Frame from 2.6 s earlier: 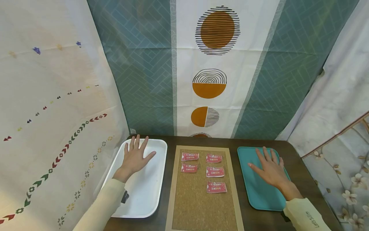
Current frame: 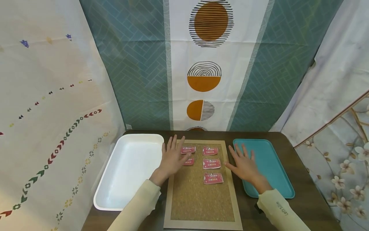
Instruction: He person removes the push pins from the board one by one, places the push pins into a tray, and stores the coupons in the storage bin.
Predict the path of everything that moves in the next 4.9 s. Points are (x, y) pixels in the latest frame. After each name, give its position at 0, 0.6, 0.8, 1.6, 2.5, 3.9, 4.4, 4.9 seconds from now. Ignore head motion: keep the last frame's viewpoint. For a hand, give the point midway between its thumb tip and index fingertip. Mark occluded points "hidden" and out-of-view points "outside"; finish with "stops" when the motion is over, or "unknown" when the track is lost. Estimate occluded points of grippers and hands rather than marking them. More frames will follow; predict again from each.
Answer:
left hand: (186, 146) (195, 159) (197, 166) (205, 172) (206, 177) stops
right hand: (226, 155) (216, 165) (214, 169) (211, 176) stops

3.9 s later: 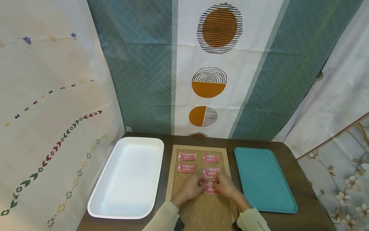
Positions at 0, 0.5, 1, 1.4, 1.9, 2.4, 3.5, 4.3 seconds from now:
left hand: (205, 186) (205, 186) (205, 186) (205, 186) (205, 186) (205, 186) (205, 186) (201, 180)

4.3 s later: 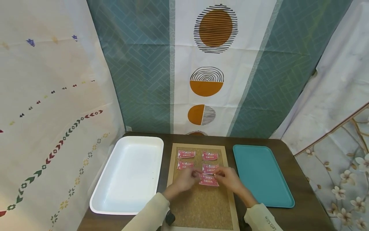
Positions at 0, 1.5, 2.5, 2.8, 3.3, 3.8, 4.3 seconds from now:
pink coupon: (209, 180) (175, 163) (152, 160) (150, 162) (150, 168) stops
small silver push pin: (214, 175) (233, 174) (247, 178) (250, 180) (249, 182) (250, 182) hidden
left hand: (200, 176) (166, 162) (144, 164) (141, 165) (141, 170) (142, 170) (148, 162)
right hand: (212, 176) (232, 174) (245, 179) (247, 181) (248, 183) (247, 183) (241, 176)

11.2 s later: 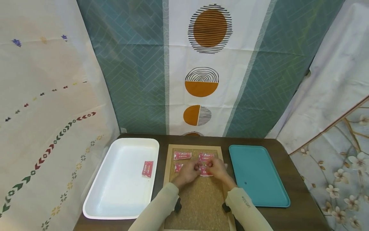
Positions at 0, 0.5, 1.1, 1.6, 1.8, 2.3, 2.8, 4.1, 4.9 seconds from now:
pink coupon: (206, 171) (205, 171) (203, 169) (194, 164) (189, 161) (174, 159) (156, 161) (143, 172) (141, 174)
small silver push pin: (206, 166) (206, 166) (207, 163) (212, 164) (214, 164) (221, 166) (230, 169) (243, 179) hidden
left hand: (200, 169) (199, 169) (196, 166) (186, 161) (180, 158) (165, 157) (147, 161) (134, 170) (144, 160)
right hand: (206, 167) (204, 166) (207, 163) (211, 164) (214, 165) (220, 167) (229, 170) (241, 180) (230, 169)

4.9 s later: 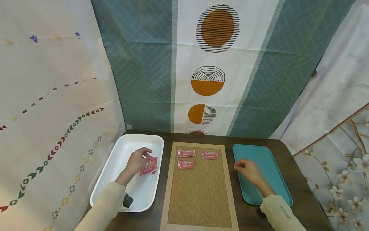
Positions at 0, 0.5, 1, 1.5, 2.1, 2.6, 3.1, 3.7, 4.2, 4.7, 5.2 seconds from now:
left hand: (149, 156) (166, 153) (174, 154) (179, 157) (180, 159) (180, 162) stops
right hand: (233, 167) (215, 163) (205, 160) (194, 159) (188, 159) (185, 162) stops

